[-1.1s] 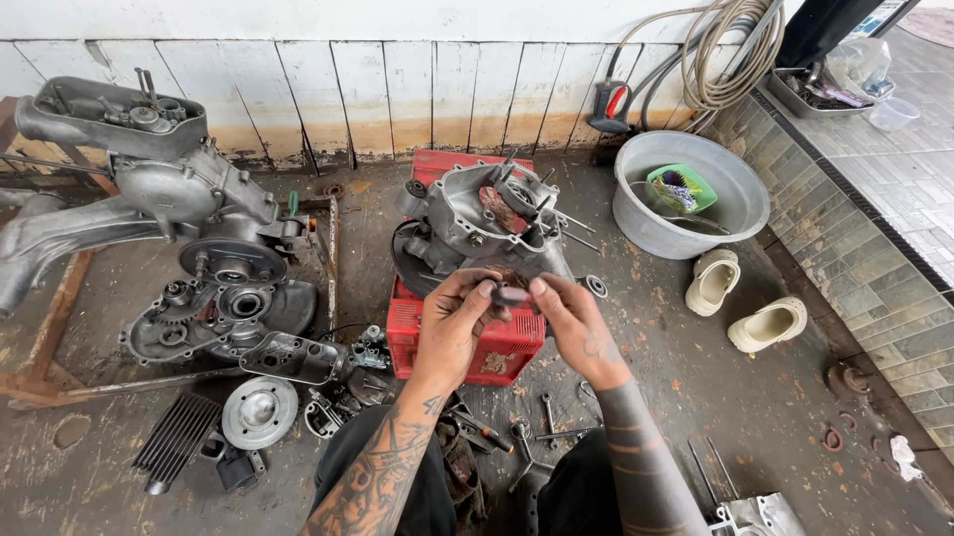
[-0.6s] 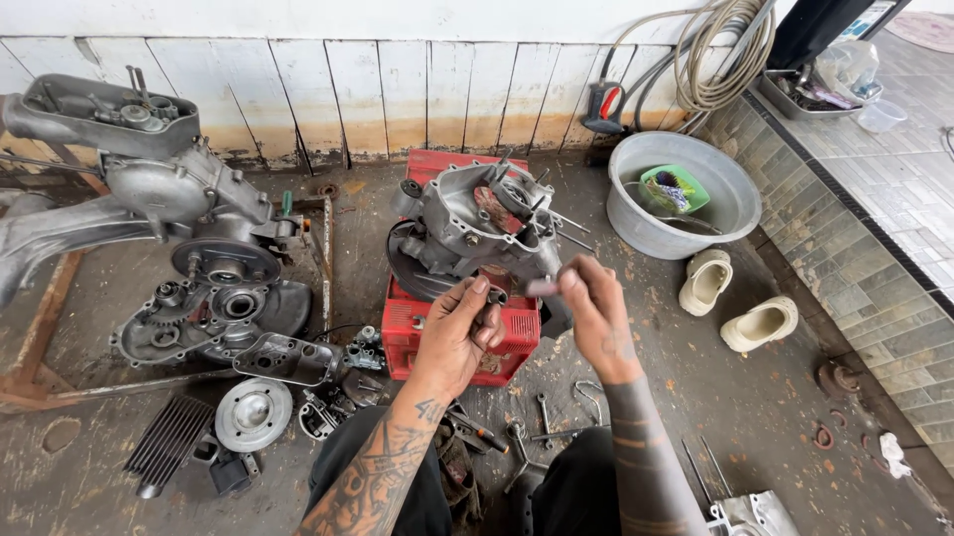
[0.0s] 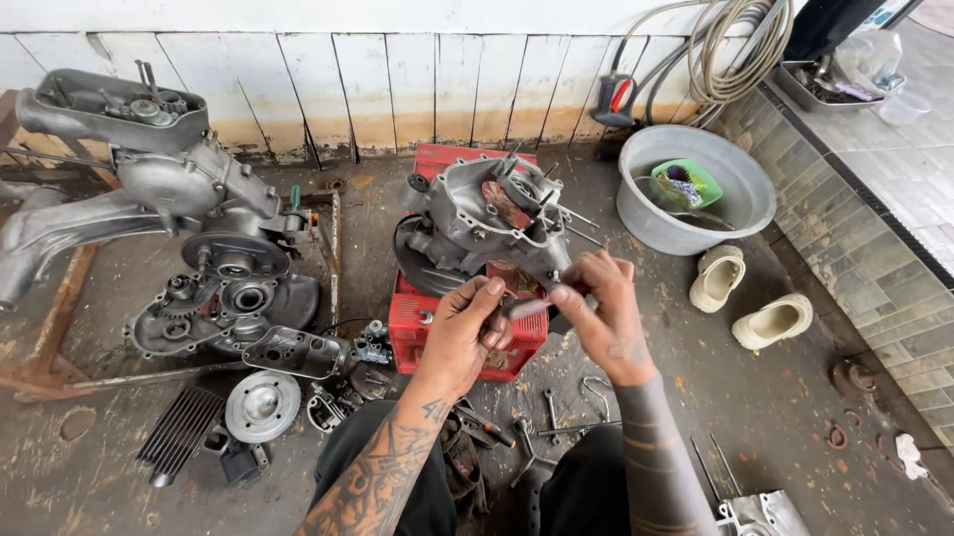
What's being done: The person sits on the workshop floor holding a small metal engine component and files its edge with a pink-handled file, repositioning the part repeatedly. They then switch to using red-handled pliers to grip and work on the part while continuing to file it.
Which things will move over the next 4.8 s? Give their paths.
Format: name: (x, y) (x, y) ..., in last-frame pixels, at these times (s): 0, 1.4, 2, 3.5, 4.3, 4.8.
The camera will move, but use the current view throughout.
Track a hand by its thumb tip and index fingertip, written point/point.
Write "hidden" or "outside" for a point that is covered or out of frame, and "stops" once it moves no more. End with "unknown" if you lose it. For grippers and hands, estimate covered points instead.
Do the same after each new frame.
small metal engine part: (496, 305) (496, 289) (501, 278) (479, 273) (484, 273) (503, 290)
pink-red handled brush-like tool: (563, 296) (599, 266) (601, 280) (538, 296) (581, 281) (566, 299)
left hand: (493, 282)/(501, 302) (479, 272)/(492, 281) (506, 292)/(500, 263) (486, 283)/(475, 263) (486, 279)/(483, 256) (502, 293)/(502, 272)
right hand: (550, 286)/(560, 298) (600, 241)/(594, 274) (623, 247)/(592, 302) (521, 300)/(521, 302) (564, 277)/(558, 287) (540, 306)/(543, 315)

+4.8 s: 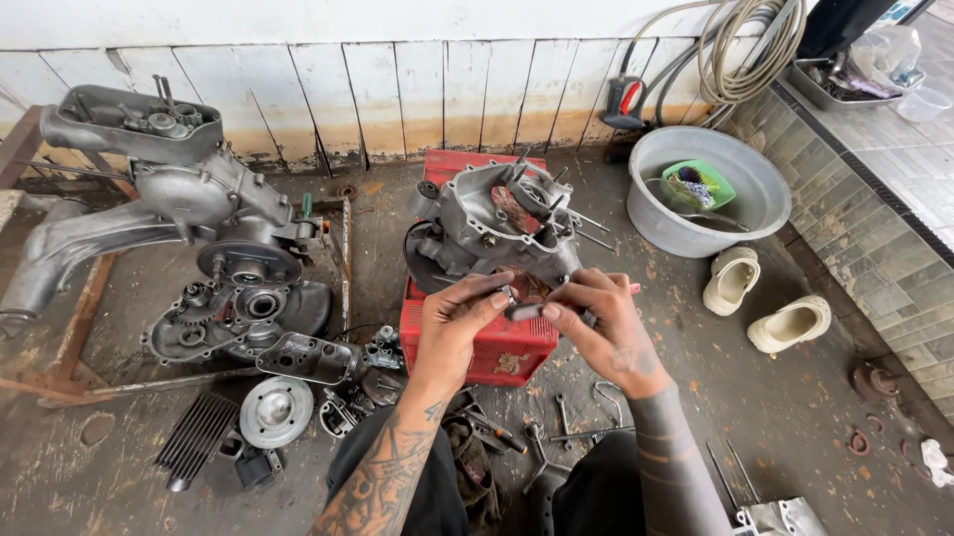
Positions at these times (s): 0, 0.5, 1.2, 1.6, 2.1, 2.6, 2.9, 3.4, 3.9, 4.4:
right hand: (542, 310)/(547, 319) (542, 310)/(552, 311) (551, 299)/(561, 303) (543, 306)/(553, 310) (551, 303)/(557, 310) (546, 305)/(557, 309) (545, 307)/(560, 306) (545, 311)/(556, 309) (544, 310)/(558, 306) (552, 311)/(561, 303)

